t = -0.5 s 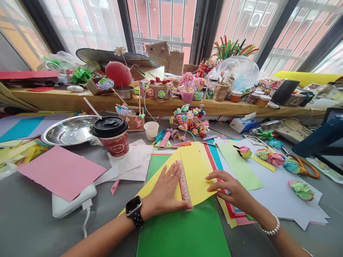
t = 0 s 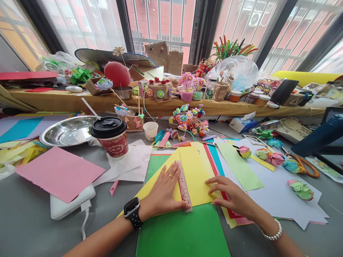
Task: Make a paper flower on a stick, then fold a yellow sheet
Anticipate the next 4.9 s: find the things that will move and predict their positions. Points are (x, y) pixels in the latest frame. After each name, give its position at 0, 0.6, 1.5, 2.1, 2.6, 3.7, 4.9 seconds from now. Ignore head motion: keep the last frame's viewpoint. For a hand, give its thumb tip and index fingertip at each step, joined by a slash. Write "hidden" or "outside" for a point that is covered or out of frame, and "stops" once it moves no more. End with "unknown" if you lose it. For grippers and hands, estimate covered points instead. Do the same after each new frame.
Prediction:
yellow paper piece: (197, 174) (197, 174) (196, 175) (196, 175) (195, 172) (193, 170) (190, 164)
right hand: (212, 202)/(210, 197) (214, 200)/(206, 190) (212, 200)/(202, 198) (213, 192)/(207, 196) (211, 190)/(206, 197) (202, 186)/(203, 188) (193, 179)/(194, 180)

